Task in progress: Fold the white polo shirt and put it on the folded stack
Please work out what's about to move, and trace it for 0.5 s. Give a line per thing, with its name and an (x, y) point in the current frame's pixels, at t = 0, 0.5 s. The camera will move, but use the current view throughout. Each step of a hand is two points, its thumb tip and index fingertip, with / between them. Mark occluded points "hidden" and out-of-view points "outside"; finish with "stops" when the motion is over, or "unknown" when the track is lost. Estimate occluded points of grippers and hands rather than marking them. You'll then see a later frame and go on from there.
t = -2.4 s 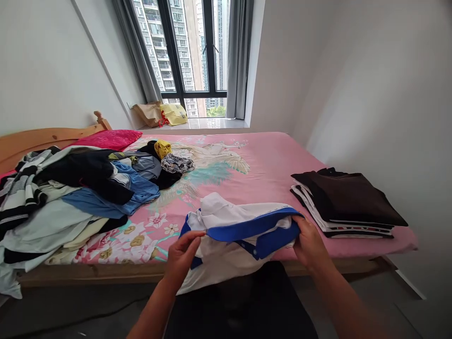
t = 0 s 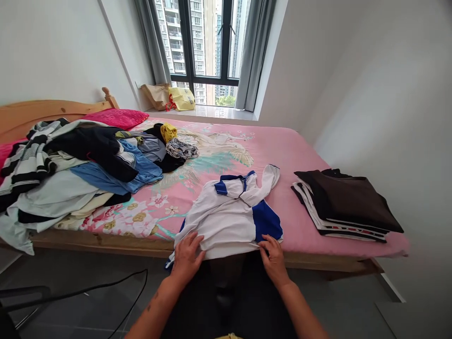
white polo shirt with blue trim: (227, 218) (234, 233)
left hand: (201, 250)/(204, 238) (189, 241)/(190, 242)
right hand: (262, 246)/(259, 243) (304, 262)/(303, 258)

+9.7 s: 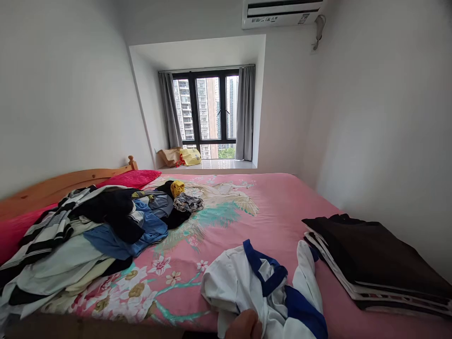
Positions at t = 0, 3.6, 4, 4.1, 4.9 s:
white polo shirt with blue trim: (258, 292) (221, 290) (226, 291) stops
left hand: (255, 317)/(256, 330) (129, 309)/(130, 306) unknown

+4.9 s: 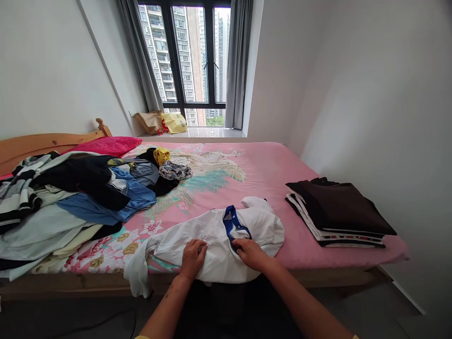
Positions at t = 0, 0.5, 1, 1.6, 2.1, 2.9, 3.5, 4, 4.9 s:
white polo shirt with blue trim: (215, 245) (215, 246) (214, 249) (211, 243) (219, 252) (216, 250) (222, 246) (236, 261) (214, 196)
left hand: (206, 247)/(207, 246) (200, 249)/(200, 249) (200, 250)/(200, 252) (229, 270)/(242, 259) (200, 260)/(204, 258) (209, 275)/(211, 261) (252, 243)/(261, 243) (268, 252)/(278, 256) (230, 66)/(226, 95)
right hand: (239, 252)/(232, 246) (234, 244)/(233, 246) (237, 252)/(243, 257) (236, 269)/(237, 273) (265, 242)/(268, 243) (283, 269)/(282, 270) (275, 273)/(266, 267) (297, 308)/(285, 309) (206, 291)/(218, 253)

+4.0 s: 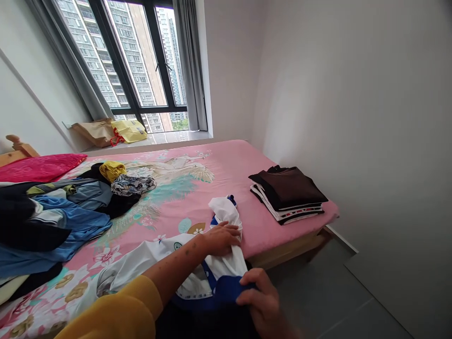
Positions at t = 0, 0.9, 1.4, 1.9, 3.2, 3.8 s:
white polo shirt with blue trim: (198, 268) (149, 211) (157, 235) outside (189, 243) (185, 255)
left hand: (231, 248)/(240, 249) (118, 78)/(136, 106) outside unknown
right hand: (253, 293)/(242, 299) (162, 314)/(177, 266) unknown

